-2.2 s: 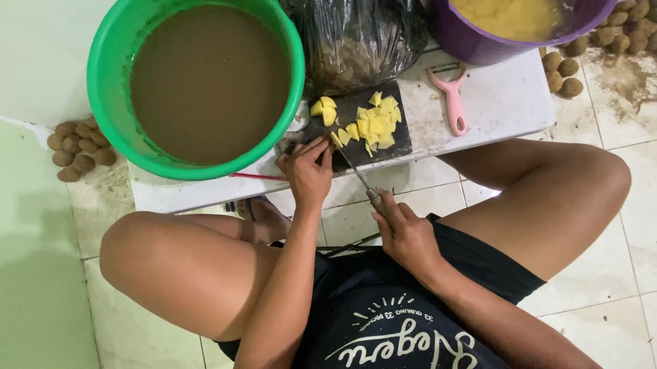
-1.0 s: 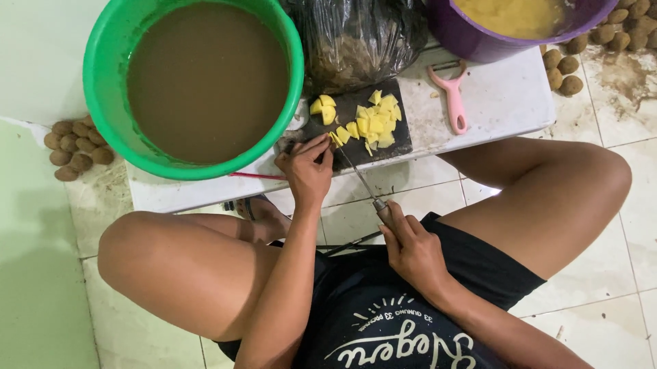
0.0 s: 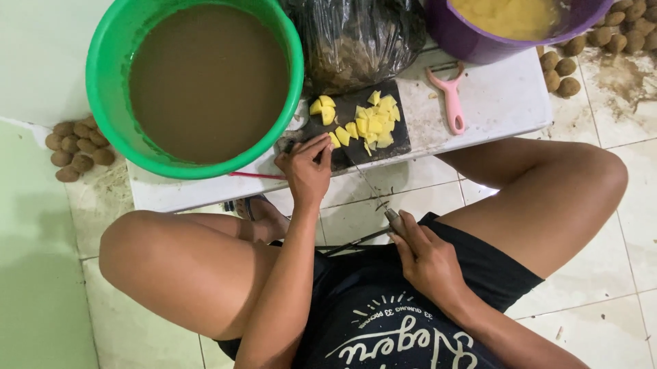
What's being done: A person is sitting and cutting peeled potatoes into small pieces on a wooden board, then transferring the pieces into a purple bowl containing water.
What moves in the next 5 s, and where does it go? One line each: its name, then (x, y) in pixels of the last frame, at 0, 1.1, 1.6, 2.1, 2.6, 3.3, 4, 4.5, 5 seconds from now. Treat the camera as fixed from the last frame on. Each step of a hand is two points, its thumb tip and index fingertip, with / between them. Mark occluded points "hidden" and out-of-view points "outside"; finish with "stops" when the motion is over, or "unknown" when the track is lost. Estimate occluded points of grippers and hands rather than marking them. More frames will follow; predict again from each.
kitchen knife: (380, 199) (371, 193) (367, 192) (369, 187) (371, 184) (369, 186) (371, 190) (363, 193) (364, 190)
right hand: (395, 240)/(402, 212) (386, 233)/(389, 209) (382, 231)/(387, 206) (382, 225)/(388, 198) (387, 223)/(394, 196) (381, 221)/(385, 196) (387, 230)/(394, 203) (381, 233)/(385, 206) (377, 224)/(381, 200)

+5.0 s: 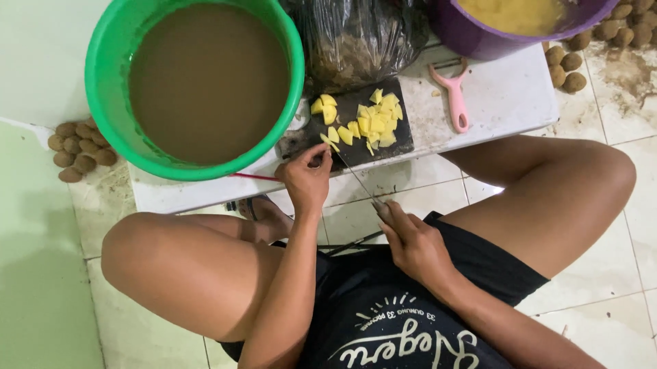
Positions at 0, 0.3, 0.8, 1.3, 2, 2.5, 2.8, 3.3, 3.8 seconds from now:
kitchen knife: (366, 191) (373, 192) (372, 183) (366, 194) (367, 192) (377, 192) (382, 182) (406, 179) (368, 178)
left hand: (325, 151)/(323, 142) (325, 153)/(322, 144) (319, 157)/(319, 148) (328, 155)/(325, 147) (329, 152)/(326, 142) (330, 149)/(324, 138) (329, 150)/(325, 137) (347, 146)/(342, 127) (307, 148)/(310, 129)
right hand: (380, 225)/(384, 201) (390, 232)/(397, 204) (382, 217)/(389, 191) (382, 233)/(387, 206) (381, 226)/(384, 204) (393, 231)/(398, 205) (397, 214)/(398, 190) (423, 220)/(428, 193) (383, 211)/(386, 187)

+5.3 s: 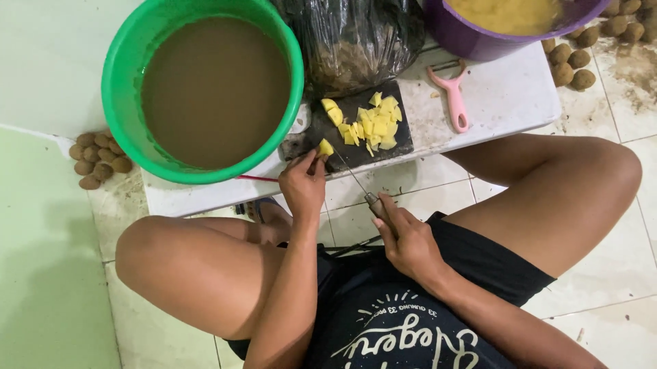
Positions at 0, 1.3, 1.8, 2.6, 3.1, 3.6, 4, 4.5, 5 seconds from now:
left hand: (319, 158)/(314, 149) (327, 156)/(323, 145) (325, 156)/(319, 145) (325, 155)/(323, 145) stops
right hand: (378, 218)/(381, 192) (381, 225)/(385, 199) (375, 224)/(377, 201) (380, 225)/(383, 201) (377, 224)/(379, 200) (373, 217)/(375, 195) (386, 225)/(391, 199) (374, 223)/(378, 197) (382, 231)/(387, 205)

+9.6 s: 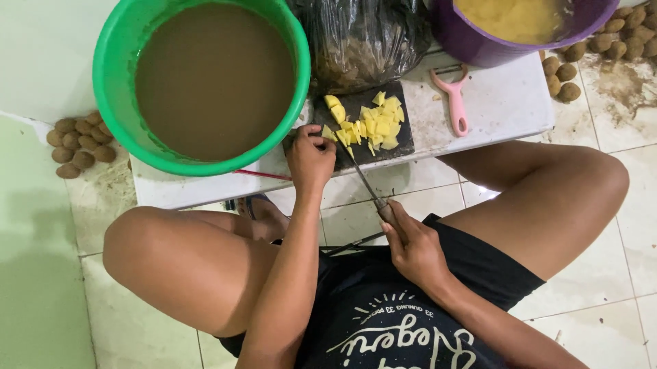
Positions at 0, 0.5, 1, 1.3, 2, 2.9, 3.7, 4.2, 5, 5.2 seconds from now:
kitchen knife: (370, 190) (392, 180) (428, 164) (432, 159) (410, 163) (368, 175) (361, 183) (357, 177) (362, 187) (360, 185)
peeled potato chunk: (338, 113) (338, 113) (338, 113) (337, 110) (326, 116) (323, 136) (329, 137) stops
left hand: (328, 144)/(319, 132) (327, 142)/(319, 123) (385, 136)/(378, 120) (344, 116)/(331, 108) (334, 123)/(321, 116) (321, 145)/(322, 126) (323, 148)/(323, 137) stops
right hand: (385, 224)/(391, 198) (395, 215)/(402, 190) (450, 198)/(447, 178) (453, 197)/(456, 173) (430, 204)/(437, 178) (382, 206)/(386, 181) (375, 219)/(377, 193) (368, 210)/(368, 187) (376, 220)/(377, 196) (376, 219)/(376, 197)

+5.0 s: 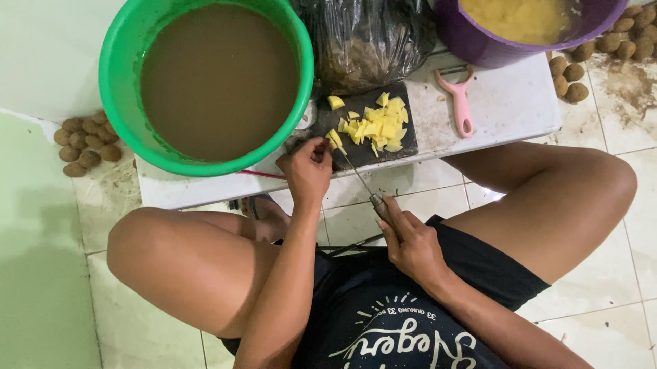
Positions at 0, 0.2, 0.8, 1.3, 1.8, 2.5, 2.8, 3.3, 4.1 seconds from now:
kitchen knife: (366, 188) (364, 185) (363, 182) (361, 182) (363, 180) (363, 187) (356, 177) (372, 192) (360, 179)
right hand: (380, 221)/(382, 197) (380, 220)/(380, 198) (377, 217)/(376, 194) (375, 217)/(376, 192) (375, 215)/(377, 192) (375, 222)/(377, 199) (370, 209)/(368, 189) (381, 227)/(386, 199) (373, 211)/(373, 189)

